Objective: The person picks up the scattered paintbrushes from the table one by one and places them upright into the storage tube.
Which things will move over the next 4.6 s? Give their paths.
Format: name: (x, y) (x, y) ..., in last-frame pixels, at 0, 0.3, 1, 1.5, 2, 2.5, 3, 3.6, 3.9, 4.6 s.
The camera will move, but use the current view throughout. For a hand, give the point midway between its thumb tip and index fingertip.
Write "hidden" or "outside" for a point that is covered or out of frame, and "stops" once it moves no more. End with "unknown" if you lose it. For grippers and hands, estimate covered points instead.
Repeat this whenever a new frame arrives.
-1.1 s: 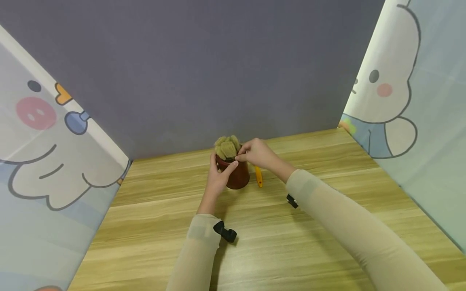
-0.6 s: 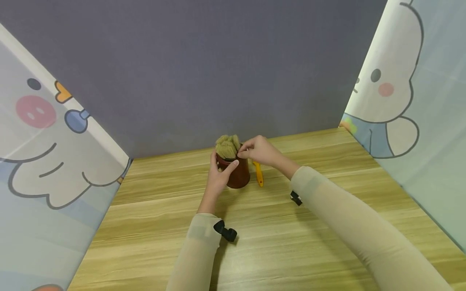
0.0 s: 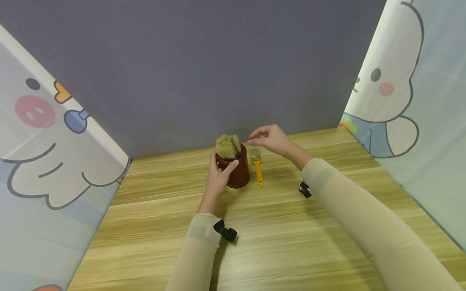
paintbrush with yellow-orange handle: (258, 167) (258, 167) (258, 167) (259, 168) (263, 165) (263, 170) (264, 144) (249, 131) (239, 131) (235, 141)
right hand: (247, 141) (257, 145) (257, 154) (257, 159) (260, 165) (262, 164) (264, 144) (256, 130) (247, 130) (233, 137)

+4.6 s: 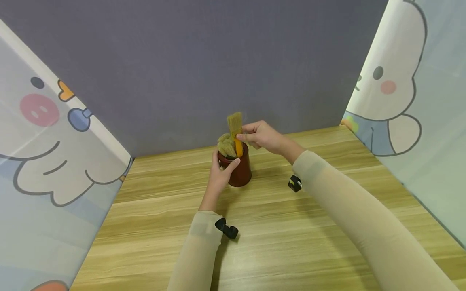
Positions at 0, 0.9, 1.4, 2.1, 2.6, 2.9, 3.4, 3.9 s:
paintbrush with yellow-orange handle: (237, 139) (238, 150) (238, 153) (237, 154) (237, 154) hidden hidden hidden
right hand: (235, 135) (231, 127) (235, 136) (228, 140) (231, 146) (230, 149) (231, 142) (238, 149)

